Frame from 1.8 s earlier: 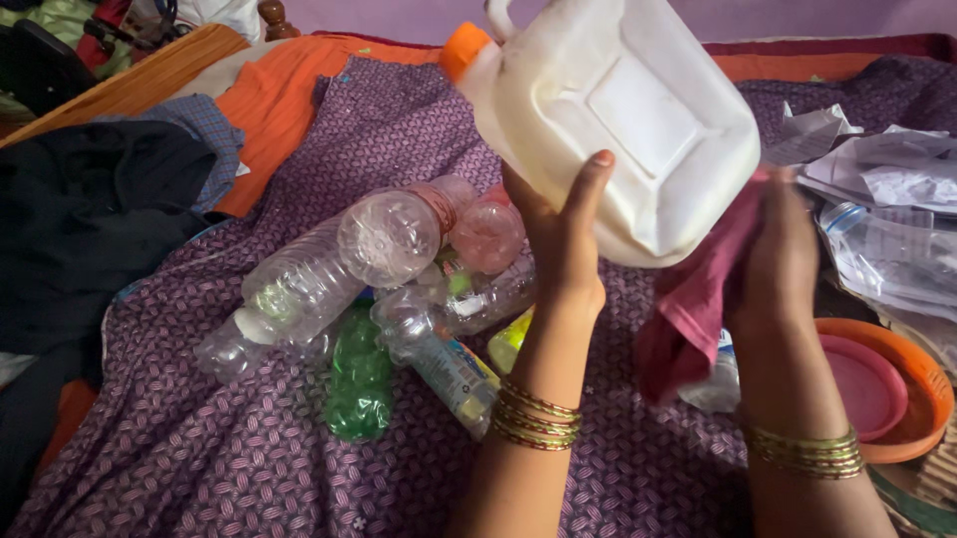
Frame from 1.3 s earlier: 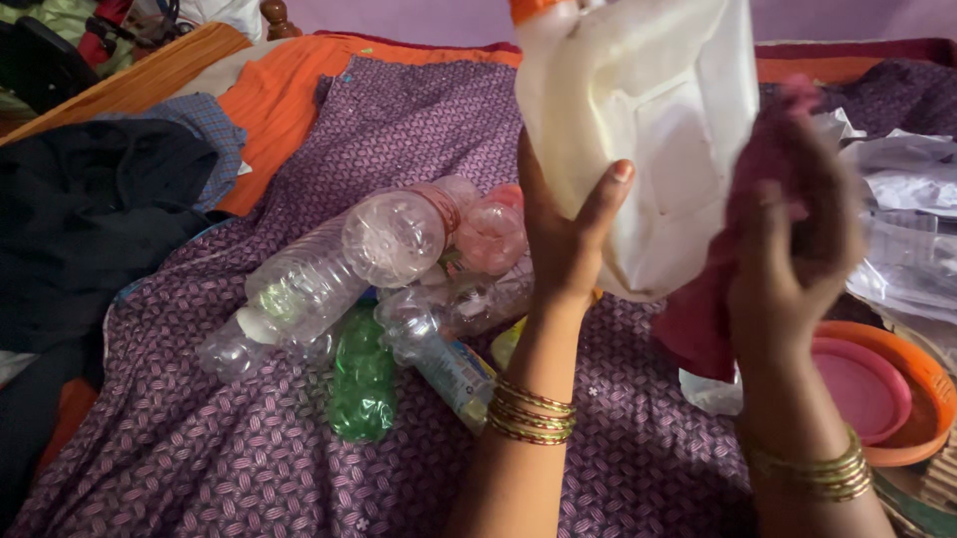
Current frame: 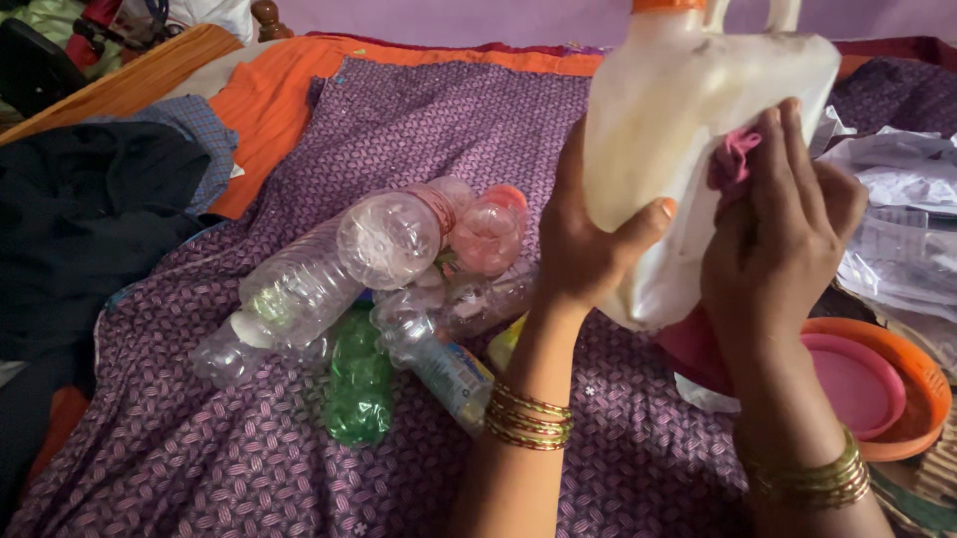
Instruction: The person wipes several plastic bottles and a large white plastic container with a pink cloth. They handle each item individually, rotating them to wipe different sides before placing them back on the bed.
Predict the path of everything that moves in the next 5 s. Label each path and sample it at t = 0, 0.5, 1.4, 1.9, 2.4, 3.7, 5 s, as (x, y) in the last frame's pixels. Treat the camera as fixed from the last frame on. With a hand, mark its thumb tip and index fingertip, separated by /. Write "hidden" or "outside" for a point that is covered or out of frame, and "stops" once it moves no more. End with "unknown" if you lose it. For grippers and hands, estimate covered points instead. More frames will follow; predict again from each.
white plastic jug with orange cap: (695, 157) (653, 147) (692, 168) (568, 118) (642, 138) (764, 153) (683, 186)
pink cloth: (718, 247) (702, 317) (727, 317) (678, 338) (726, 293) (764, 291) (710, 316)
left hand: (665, 204)/(608, 116) (623, 186)/(562, 109) (643, 199)/(604, 116) (549, 160)/(461, 130) (616, 175)/(532, 107) (705, 254)/(665, 143) (680, 211)/(643, 191)
right hand: (745, 187)/(764, 114) (648, 221)/(666, 195) (713, 194)/(734, 188) (611, 284)/(623, 248) (743, 185)/(774, 192) (906, 171)/(899, 163) (744, 195)/(772, 210)

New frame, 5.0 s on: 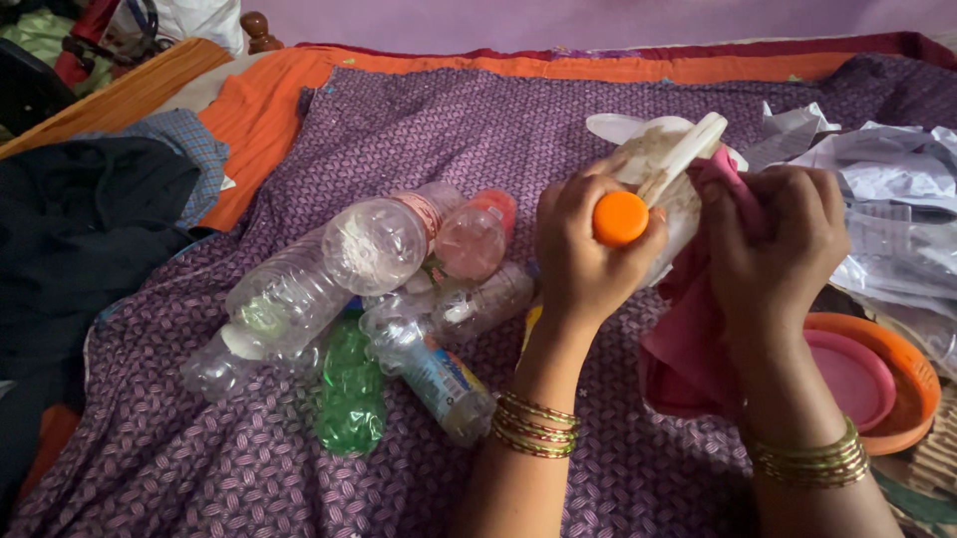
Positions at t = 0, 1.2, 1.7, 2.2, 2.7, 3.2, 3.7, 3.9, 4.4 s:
white plastic jug with orange cap: (658, 187) (683, 185) (694, 181) (694, 180) (677, 178) (695, 181) (697, 180) (698, 192) (705, 194)
pink cloth: (692, 314) (747, 306) (758, 305) (727, 302) (692, 310) (684, 331) (687, 327) (688, 327) (704, 322)
left hand: (657, 211)/(619, 193) (663, 215)/(630, 200) (670, 213)/(637, 189) (692, 232)/(652, 168) (671, 208)/(649, 166) (688, 213)/(665, 167) (689, 225)/(670, 180) (694, 231)/(675, 183) (693, 233)/(675, 187)
right hand: (719, 193)/(747, 207) (798, 223)/(807, 178) (852, 190)/(861, 168) (761, 200)/(771, 152) (734, 188)/(725, 153) (727, 249)/(716, 202) (730, 258)/(724, 203) (753, 249)/(746, 191) (782, 223)/(780, 167)

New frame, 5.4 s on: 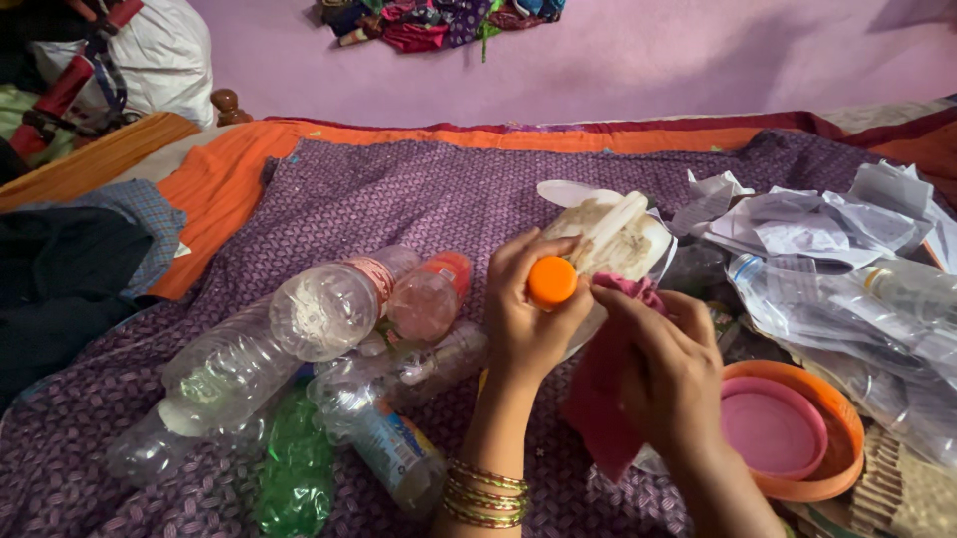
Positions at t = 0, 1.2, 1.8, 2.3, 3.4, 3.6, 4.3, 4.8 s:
white plastic jug with orange cap: (601, 251) (624, 262) (611, 256) (570, 259) (569, 267) (566, 264) (540, 237) (649, 199)
pink cloth: (603, 381) (636, 382) (626, 381) (634, 377) (604, 406) (623, 398) (574, 435) (651, 432)
left hand: (586, 286)/(567, 247) (625, 307)/(610, 260) (623, 320)/(520, 226) (550, 270)/(465, 220) (545, 259)/(469, 216) (518, 256)/(454, 224) (476, 248)/(405, 224) (660, 302)/(582, 227)
right hand: (625, 349)/(603, 292) (695, 296)/(683, 256) (681, 316)/(681, 252) (680, 297)/(692, 244) (639, 304)/(662, 243) (691, 304)/(732, 254) (645, 328)/(584, 305) (730, 297)/(695, 279)

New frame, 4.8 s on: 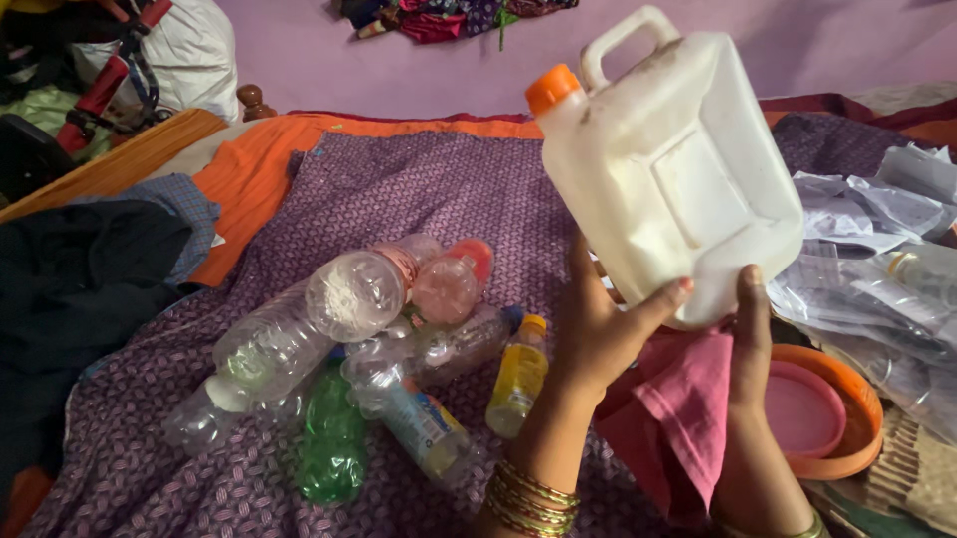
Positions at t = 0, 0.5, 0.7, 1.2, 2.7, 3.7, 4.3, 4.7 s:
white plastic jug with orange cap: (673, 182) (610, 181) (597, 174) (604, 199) (464, 217) (472, 214) stops
pink cloth: (673, 411) (668, 396) (642, 406) (636, 408) (570, 441) (588, 459) (681, 449) (604, 485)
left hand: (684, 283)/(606, 211) (573, 289)/(522, 203) (604, 292)/(525, 217) (576, 264)/(523, 213) (465, 260)/(443, 235) (563, 313)/(551, 278) (578, 359)/(580, 339) (588, 316)/(577, 288)
right hand: (754, 278)/(718, 262) (671, 281)/(721, 232) (646, 293)/(668, 260) (682, 273)/(634, 273) (522, 365)/(535, 322) (581, 359)/(586, 325) (641, 380)/(653, 343) (575, 405)/(579, 397)

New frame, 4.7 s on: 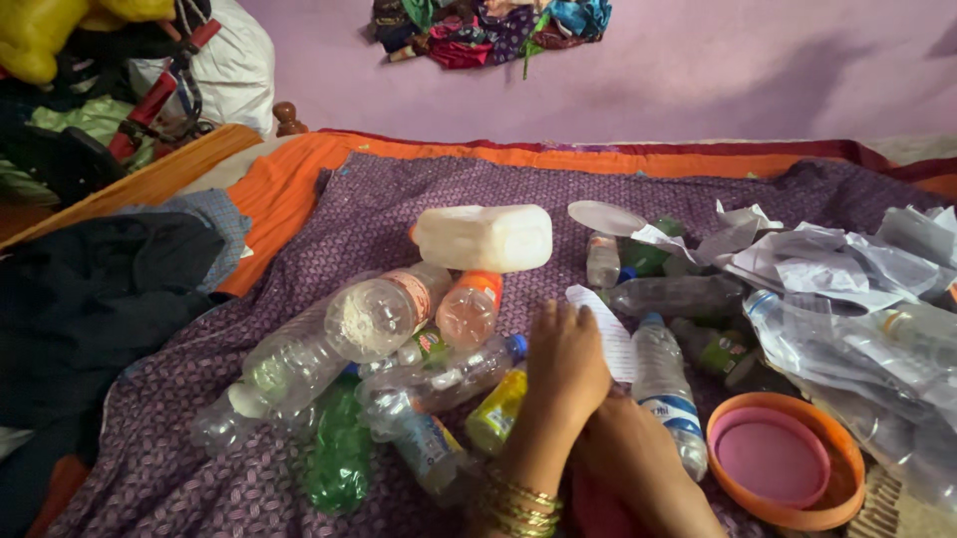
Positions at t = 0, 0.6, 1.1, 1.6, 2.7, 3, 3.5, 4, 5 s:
pink cloth: (598, 505) hidden hidden hidden (616, 463) (624, 460) (643, 486) (663, 410) (639, 434)
green plastic bottle with blue cap: (649, 251) (649, 251) (649, 251) (668, 249) (638, 306) (608, 335) (607, 342) (600, 317) (643, 319)
left hand: (591, 338)/(582, 310) (631, 260)/(625, 247) (658, 255)/(655, 211) (648, 242)/(647, 235) (657, 243)/(629, 213) (580, 289)/(561, 259) (546, 285)/(550, 263) (586, 294)/(598, 283) (628, 314)/(641, 290)
right hand: (573, 424)/(578, 417) (580, 395)/(588, 387) (582, 403)/(587, 394) (586, 404)/(590, 398) (573, 368)/(569, 341) (647, 314)/(607, 304) (641, 370)/(608, 333) (734, 357)/(702, 301) (677, 341)/(685, 289)

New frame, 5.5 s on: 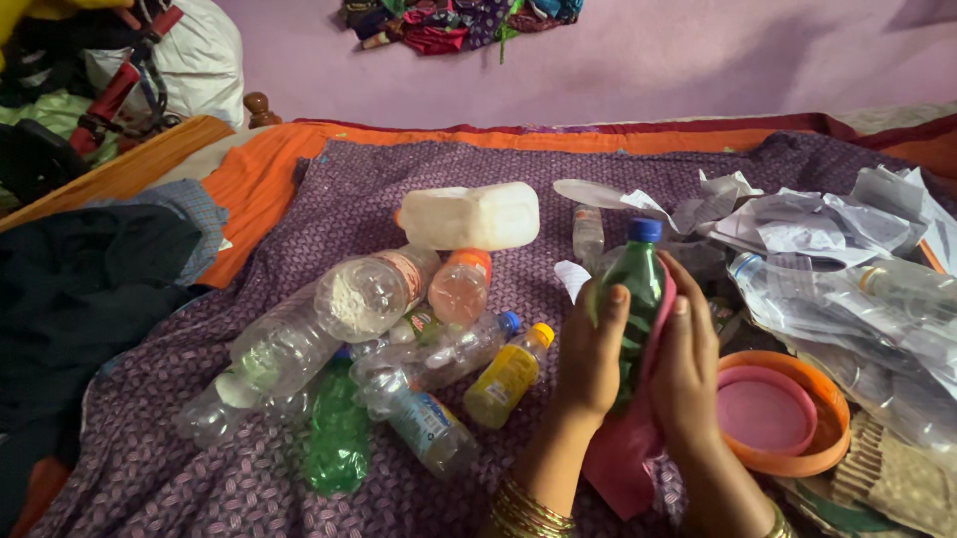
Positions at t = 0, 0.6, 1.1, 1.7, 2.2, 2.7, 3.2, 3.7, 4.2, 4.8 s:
pink cloth: (631, 426) (630, 414) (645, 439) (623, 425) (631, 434) (621, 438) (643, 442) (619, 439) (618, 439) (612, 453)
green plastic bottle with blue cap: (634, 306) (619, 278) (646, 322) (604, 295) (619, 309) (601, 290) (646, 321) (594, 290) (595, 282) (592, 292)
left hand: (617, 292)/(628, 276) (615, 285)/(619, 277) (624, 299)/(648, 301) (580, 288)/(613, 289) (646, 307)/(623, 303) (609, 287)/(616, 288) (676, 319)/(659, 296) (620, 289)/(591, 290) (591, 282)/(619, 295) (589, 288)/(610, 297)
right hand: (680, 306)/(663, 267) (643, 302)/(641, 259) (701, 302)/(666, 271) (627, 320)/(638, 267) (668, 295)/(635, 275) (635, 302)/(634, 272) (701, 290)/(649, 272) (632, 312)/(637, 273) (614, 329)/(628, 278) (616, 328)/(638, 288)

